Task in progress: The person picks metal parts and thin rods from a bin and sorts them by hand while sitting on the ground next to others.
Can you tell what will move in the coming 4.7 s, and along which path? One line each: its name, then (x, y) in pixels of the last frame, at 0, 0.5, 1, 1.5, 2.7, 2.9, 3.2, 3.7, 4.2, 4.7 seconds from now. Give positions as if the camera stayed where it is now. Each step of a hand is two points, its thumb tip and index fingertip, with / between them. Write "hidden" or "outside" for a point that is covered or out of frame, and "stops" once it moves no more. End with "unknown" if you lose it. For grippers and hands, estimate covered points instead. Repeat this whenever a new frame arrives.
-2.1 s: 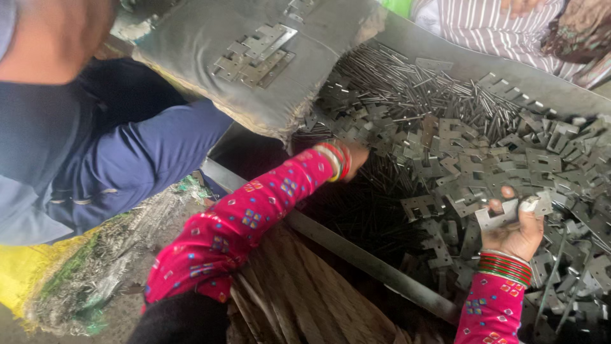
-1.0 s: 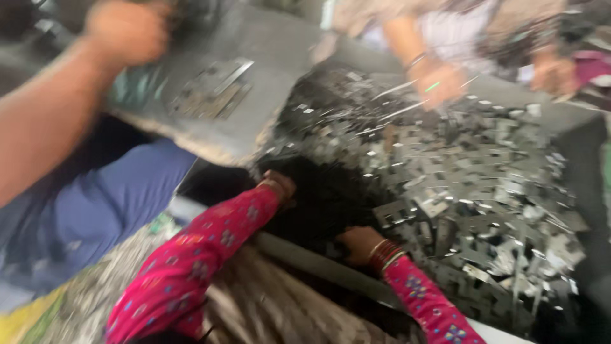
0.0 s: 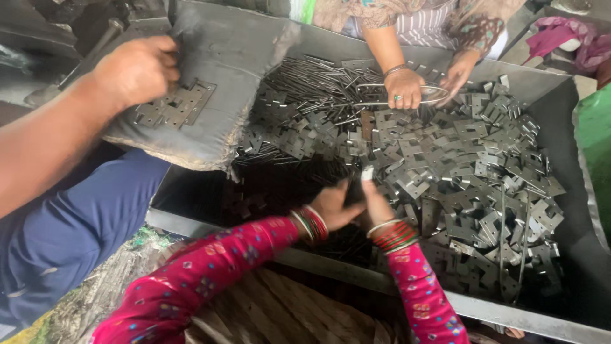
notched steel hinge leaf: (359, 189) (195, 57) (180, 108) hidden hidden hidden hidden hidden hidden hidden
notched steel hinge leaf: (354, 190) (189, 56) (167, 106) hidden hidden hidden hidden hidden hidden hidden
notched steel hinge leaf: hidden hidden (400, 170) (425, 183) (378, 191) (349, 186) (267, 72) (191, 96) stops
notched steel hinge leaf: hidden hidden hidden hidden (333, 163) (345, 184) (263, 70) (180, 90) stops
notched steel hinge leaf: hidden hidden hidden hidden hidden hidden hidden (406, 158) (440, 182) (361, 186)
left hand: (357, 197)/(352, 187) (192, 79)/(191, 76) (278, 120)/(271, 116) (275, 195)/(275, 189) (328, 170)/(328, 155) (340, 188)/(337, 175) (258, 109)/(258, 91) (288, 131)/(280, 129) (267, 190)/(262, 188) (299, 173)/(294, 171)
right hand: (370, 179)/(353, 186) (357, 200)/(369, 191) (386, 172)/(392, 166) (420, 173)/(416, 164) (383, 173)/(373, 178) (357, 175)/(342, 178) (393, 182)/(408, 173) (400, 172)/(408, 165) (446, 183)/(440, 172) (363, 185)/(364, 178)

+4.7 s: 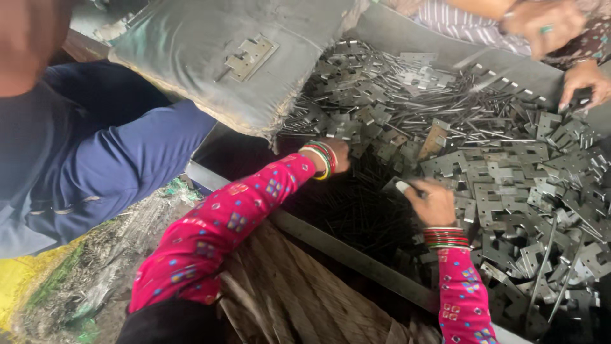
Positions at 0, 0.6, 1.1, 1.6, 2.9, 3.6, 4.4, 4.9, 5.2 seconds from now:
notched steel hinge leaf: (401, 189) (509, 208) (430, 177) (400, 184) (254, 70) hidden hidden hidden hidden
notched steel hinge leaf: hidden (366, 207) (364, 142) (394, 184) (243, 64) hidden hidden hidden hidden
notched steel hinge leaf: hidden hidden hidden hidden (495, 187) (400, 192) (398, 192) (277, 42) (260, 69)
notched steel hinge leaf: hidden hidden hidden hidden hidden (382, 137) (393, 190) (271, 39) (250, 62)
left hand: (340, 163)/(334, 160) (360, 202)/(366, 188) (373, 131)/(362, 122) (399, 199)/(386, 172) (328, 181)/(326, 176) (378, 122)/(384, 138) (401, 204)/(387, 178) (270, 58)/(269, 43) (341, 105)/(335, 84)
right hand: (407, 189)/(410, 182) (518, 197)/(514, 178) (427, 180)/(435, 173) (416, 179)/(402, 185) (522, 186)/(504, 170) (402, 209)/(401, 196) (410, 183)/(395, 187) (425, 204)/(443, 200) (435, 197)/(453, 199)

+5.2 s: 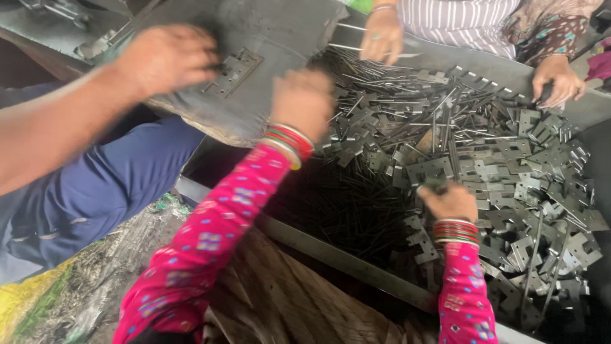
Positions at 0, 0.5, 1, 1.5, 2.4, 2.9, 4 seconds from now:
notched steel hinge leaf: (431, 175) (444, 185) (415, 196) (459, 196) (233, 54) (244, 71) (244, 71)
notched steel hinge leaf: hidden hidden (367, 194) (378, 129) (224, 53) (233, 66) (233, 66)
notched steel hinge leaf: hidden hidden hidden hidden hidden (478, 171) (462, 170)
notched steel hinge leaf: hidden hidden hidden hidden hidden (353, 174) (368, 115)
left hand: (323, 107)/(315, 86) (343, 156)/(346, 139) (359, 188)/(358, 186) (370, 140)/(381, 127) (244, 54)/(244, 35) (352, 190)/(353, 188) (353, 126)/(360, 106)
right hand: (422, 192)/(439, 193) (431, 185)/(440, 184) (403, 211)/(410, 197) (483, 175)/(464, 177) (445, 177)/(460, 174) (499, 176)/(508, 177) (450, 170)/(456, 165)

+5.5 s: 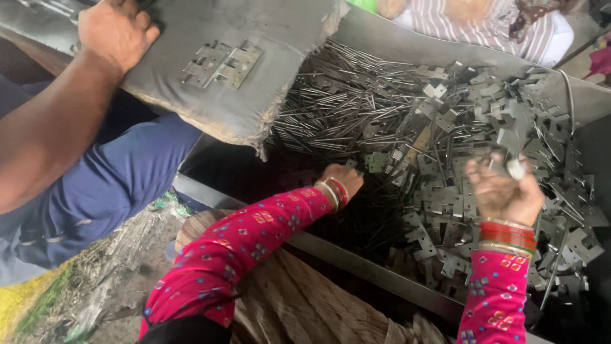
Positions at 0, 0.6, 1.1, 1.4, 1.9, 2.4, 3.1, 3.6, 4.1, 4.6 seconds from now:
notched steel hinge leaf: (512, 139) (381, 191) (462, 199) (401, 191) (210, 24) (188, 55) stops
notched steel hinge leaf: (352, 168) (369, 148) (369, 119) (396, 189) (203, 21) (177, 50) stops
notched steel hinge leaf: hidden hidden hidden hidden hidden (503, 190) (391, 200) (468, 204) (388, 151) (339, 123)
notched steel hinge leaf: hidden hidden hidden hidden hidden hidden (368, 184) (363, 140) (382, 148) (331, 119)
left hand: (351, 184)/(350, 185) (361, 150)/(360, 140) (372, 114)/(372, 114) (402, 202)/(391, 184) (201, 31)/(200, 30) (363, 132)/(361, 122) (363, 202)/(365, 180) (370, 132)/(376, 143) (369, 163)/(372, 142) (273, 61)/(265, 38)
right hand: (510, 162)/(507, 154) (374, 207)/(375, 200) (477, 180)/(460, 179) (411, 187)/(398, 190) (447, 215)/(472, 208) (494, 201)/(506, 203) (390, 205)/(403, 202) (484, 184)/(470, 183) (410, 196)/(413, 189) (454, 214)/(472, 211)

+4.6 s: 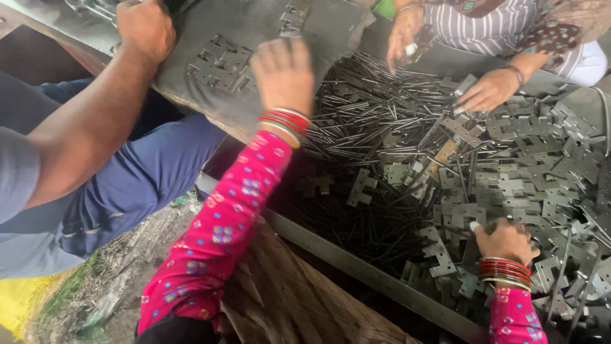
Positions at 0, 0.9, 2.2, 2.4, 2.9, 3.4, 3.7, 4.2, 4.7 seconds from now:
notched steel hinge leaf: (361, 128) (271, 70) stops
notched steel hinge leaf: (353, 124) (259, 65) stops
notched steel hinge leaf: (489, 229) (435, 208) (419, 207) (415, 180) (384, 124) (203, 21) (205, 50) stops
notched steel hinge leaf: hidden hidden (413, 203) (409, 175) (378, 121) (194, 19) (196, 46) stops
notched steel hinge leaf: hidden hidden hidden hidden (472, 210) (459, 211) (459, 222) (517, 241) (426, 205)
left hand: (300, 66)/(294, 43) (390, 180)/(386, 165) (421, 221)/(412, 203) (401, 187)/(405, 172) (375, 138)/(382, 127) (206, 30)/(198, 24) (306, 64)/(298, 46) (331, 178)/(333, 170) (371, 168)/(368, 161)
right hand: (476, 229)/(495, 227) (425, 213)/(442, 215) (429, 201)/(414, 202) (431, 231)/(444, 223) (470, 220)/(481, 221) (468, 219)/(473, 216) (468, 221)/(468, 218) (543, 231)/(532, 220) (418, 219)/(433, 217)

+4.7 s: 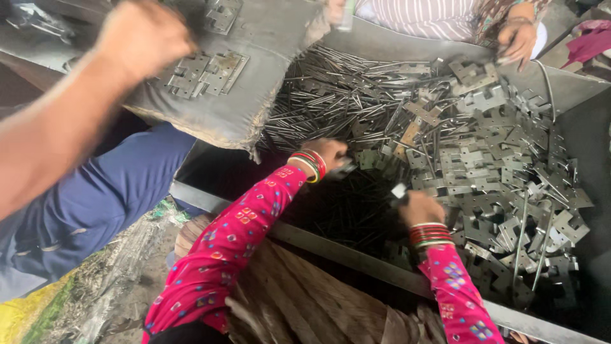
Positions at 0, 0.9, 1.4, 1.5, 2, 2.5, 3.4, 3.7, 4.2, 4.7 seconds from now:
notched steel hinge leaf: (401, 191) (390, 183) (247, 56) (240, 62) (235, 75) (235, 75) (235, 75) (235, 75) (235, 75) hidden
notched steel hinge leaf: (342, 166) (384, 180) (238, 54) (230, 61) (223, 71) (223, 71) (223, 71) (223, 71) (223, 71) hidden
notched steel hinge leaf: hidden hidden hidden hidden (461, 182) (399, 218) (400, 199) (386, 181) (387, 137) (237, 32)
notched steel hinge leaf: hidden hidden hidden hidden hidden hidden (394, 194) (374, 175) (380, 136) (229, 29)
left hand: (344, 161)/(340, 155) (383, 190)/(381, 177) (246, 73)/(246, 59) (242, 69)/(237, 58) (320, 174)/(318, 172) (319, 173)/(317, 172) (393, 213)/(390, 188) (373, 181)/(373, 171) (367, 149)/(376, 136) (232, 31)/(225, 24)
right hand: (394, 205)/(408, 201) (404, 187)/(394, 187) (415, 223)/(414, 206) (418, 219)/(414, 206) (470, 194)/(474, 189) (401, 223)/(409, 211) (417, 191)/(396, 193) (418, 203)/(432, 191) (431, 199)/(447, 193) (430, 202)/(448, 194)

